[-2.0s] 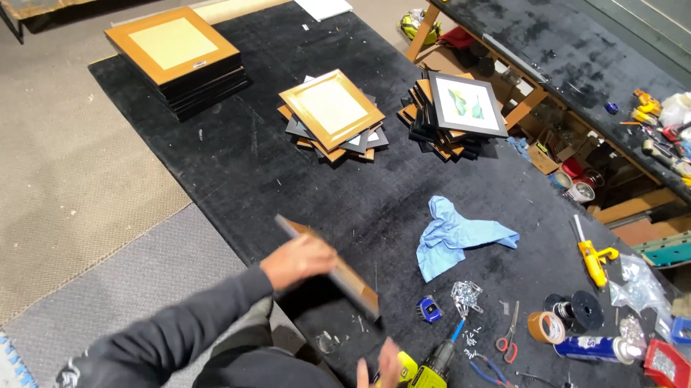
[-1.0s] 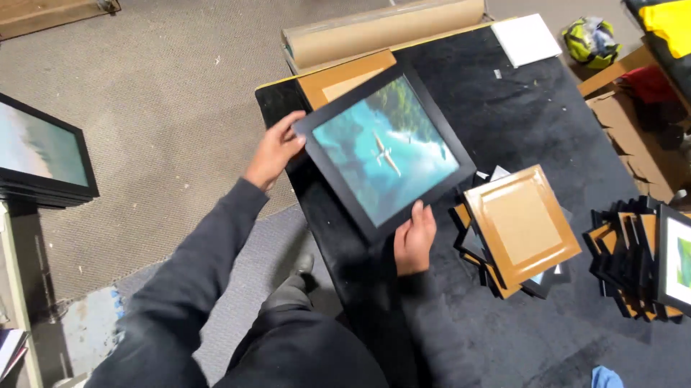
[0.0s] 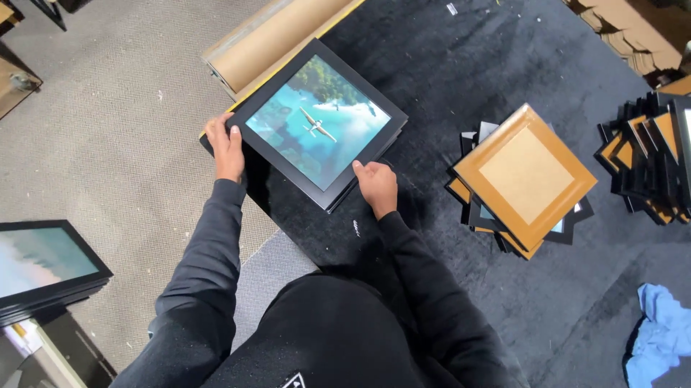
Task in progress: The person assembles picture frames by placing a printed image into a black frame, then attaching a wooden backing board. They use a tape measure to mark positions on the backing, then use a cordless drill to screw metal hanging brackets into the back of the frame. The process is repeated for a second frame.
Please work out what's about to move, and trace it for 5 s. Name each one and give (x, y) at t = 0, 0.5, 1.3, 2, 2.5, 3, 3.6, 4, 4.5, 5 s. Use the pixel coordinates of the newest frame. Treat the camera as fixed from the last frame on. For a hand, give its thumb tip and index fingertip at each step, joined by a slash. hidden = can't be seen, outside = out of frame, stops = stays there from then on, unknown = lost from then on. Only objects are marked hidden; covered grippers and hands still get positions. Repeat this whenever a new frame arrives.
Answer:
black picture frame with airplane print: (525, 176) (525, 176) (525, 176) (525, 181) (547, 326) (577, 382) outside outside (615, 377) (623, 385)
left hand: (235, 128)/(232, 114) (233, 124)/(233, 110) (191, 174)/(183, 167) (270, 254)/(271, 243) (491, 279)/(507, 269) (498, 346)/(489, 340) outside/(545, 387) outside outside/(524, 384) outside/(514, 376)
right hand: (356, 165)/(362, 181) (355, 167)/(355, 182) (468, 227)/(463, 225) (532, 240)/(531, 240) outside outside outside outside outside outside

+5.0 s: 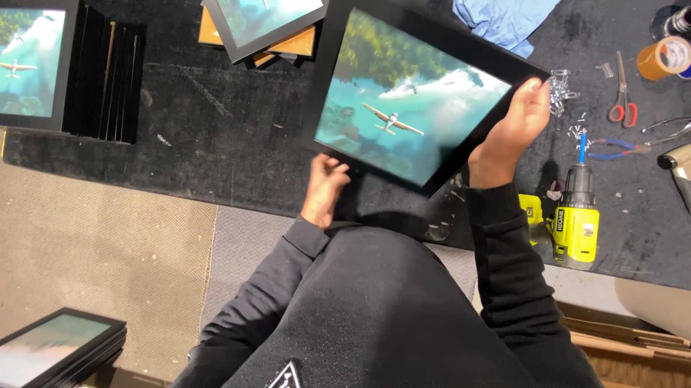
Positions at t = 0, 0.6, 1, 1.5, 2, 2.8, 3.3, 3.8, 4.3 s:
black picture frame with airplane print: (416, 99) (394, 128) (394, 133) (389, 150) (399, 142) stops
blue tape measure: (520, 142) (520, 142) (520, 142) (510, 139) (393, 183) (335, 216) (335, 200) (338, 200) (327, 204)
left hand: (344, 174)/(333, 162) (285, 100)/(307, 106) (339, 156)/(338, 142) (350, 188)/(340, 160) (398, 188)/(403, 168) (341, 219)/(343, 224) (344, 197)/(337, 207) (346, 200)/(344, 209) (336, 202)/(343, 203)
right hand: (535, 85)/(525, 73) (510, 116)/(474, 127) (477, 162)/(463, 161) (495, 143)/(533, 129) (382, 193)/(399, 171) (376, 209)/(383, 201) (404, 190)/(406, 193) (406, 189)/(407, 194) (398, 189)/(399, 193)

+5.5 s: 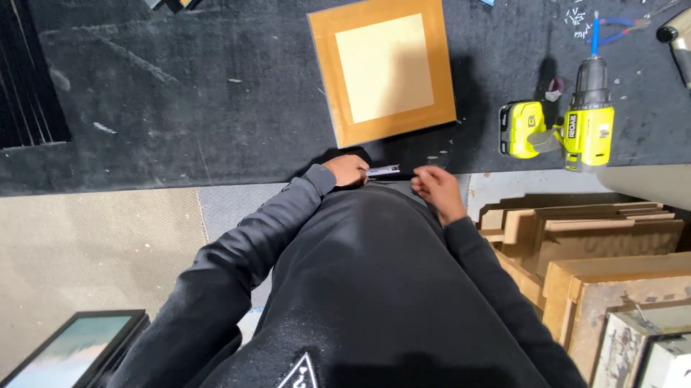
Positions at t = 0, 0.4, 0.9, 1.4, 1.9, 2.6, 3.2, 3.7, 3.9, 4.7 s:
blue tape measure: (358, 175) (421, 167) (447, 132) (476, 92) (508, 48) (492, 56) stops
small metal hanging bracket: hidden hidden hidden hidden (549, 8) (497, 80) (390, 135) (391, 134) (391, 134) (386, 135)
left hand: (366, 174)/(367, 183) (429, 168)/(425, 176) (501, 122)/(488, 133) (512, 56)/(521, 56) (518, 54)/(527, 35) (512, 77)/(509, 71) (397, 137)/(396, 125) stops
right hand: (423, 172)/(417, 170) (527, 191)/(525, 187) (606, 92)/(608, 84) (568, 2)/outside (564, 4)/outside (515, 79)/(518, 64) (564, 72)/(565, 64) (572, 79)/(572, 76) (572, 77)/(571, 73) (581, 30)/(593, 10)

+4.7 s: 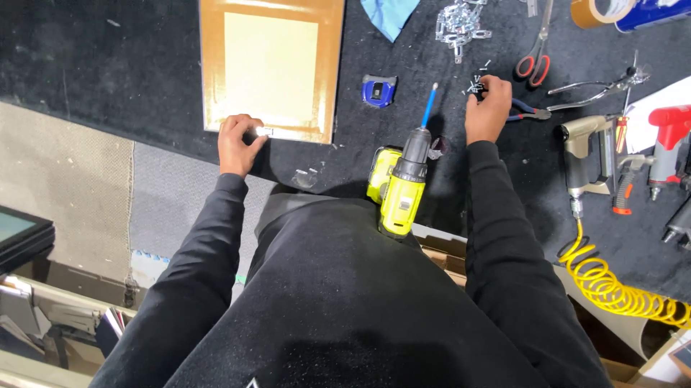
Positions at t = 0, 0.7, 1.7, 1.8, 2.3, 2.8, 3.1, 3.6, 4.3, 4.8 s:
small silver screw: hidden hidden (479, 83) (478, 83) (481, 84) (361, 96) (272, 105) (260, 92) (221, 120) (201, 107)
left hand: (268, 137)/(260, 126) (253, 141)/(249, 130) (212, 155)/(208, 146) (208, 157)/(205, 148) (205, 164)/(201, 155) (190, 150)/(192, 138) (199, 128)/(199, 119) (191, 116)/(188, 92) (220, 118)/(223, 109) (199, 108)/(203, 97)
right hand: (474, 98)/(483, 82) (473, 88)/(476, 93) (481, 86)/(483, 78) (480, 86)/(483, 77) (490, 84)/(491, 75) (500, 149)/(496, 139) (277, 105)/(271, 101) (259, 92)/(263, 81) (317, 159)/(329, 162) (389, 166)/(384, 176)

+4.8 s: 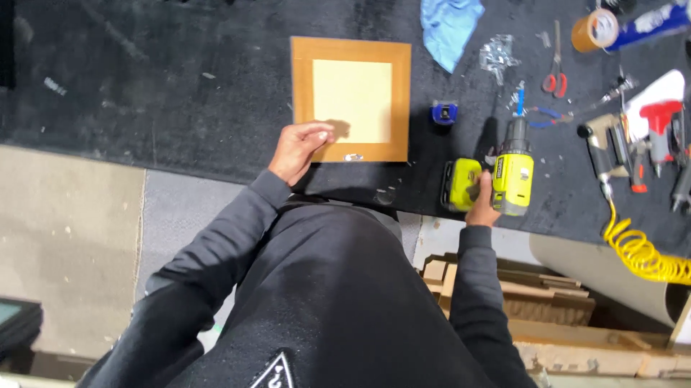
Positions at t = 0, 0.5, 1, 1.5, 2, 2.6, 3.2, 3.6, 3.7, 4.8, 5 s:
lime green cordless drill: (503, 178) (436, 206) (432, 207) (427, 183) (414, 175) (402, 171) (399, 165) (396, 167) stops
small silver screw: (329, 134) (343, 136) (338, 140) (367, 142) (364, 158) (355, 156) stops
left hand: (328, 135)/(332, 124) (334, 136)/(338, 127) (331, 141)/(336, 132) (355, 140)/(369, 143) (355, 155)/(369, 159) (359, 154)/(369, 144) (357, 153)/(359, 121) stops
right hand: (488, 167)/(479, 178) (416, 224)/(419, 214) (413, 225)/(416, 215) (406, 193)/(422, 188) (398, 185)/(420, 171) (390, 181)/(409, 167) (398, 182)/(402, 158) (397, 186)/(402, 168) (395, 187)/(404, 169) stops

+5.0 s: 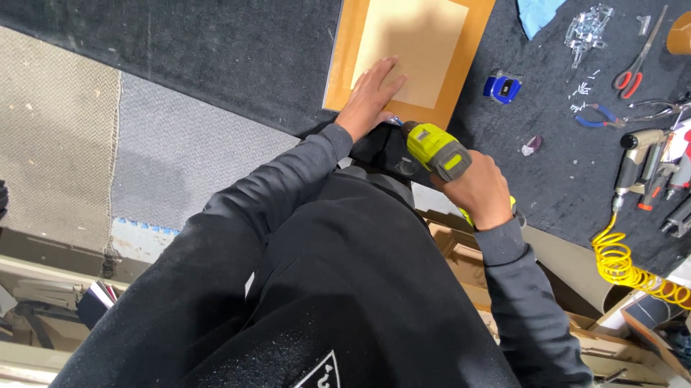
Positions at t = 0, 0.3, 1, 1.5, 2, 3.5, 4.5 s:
lime green cordless drill: (438, 154) (446, 157) (470, 202) (456, 194) (449, 169) (447, 154) (477, 178)
left hand: (390, 113)/(405, 78) (391, 114)/(404, 78) (374, 79)/(392, 80) (382, 83)/(390, 88) (384, 104)/(382, 106) (380, 101)/(380, 102) (389, 105)/(391, 104)
right hand: (434, 177)/(447, 161) (442, 177)/(451, 164) (450, 210)/(462, 190) (437, 205)/(455, 178) (430, 173)/(444, 166) (430, 156)/(445, 154) (459, 192)/(458, 189)

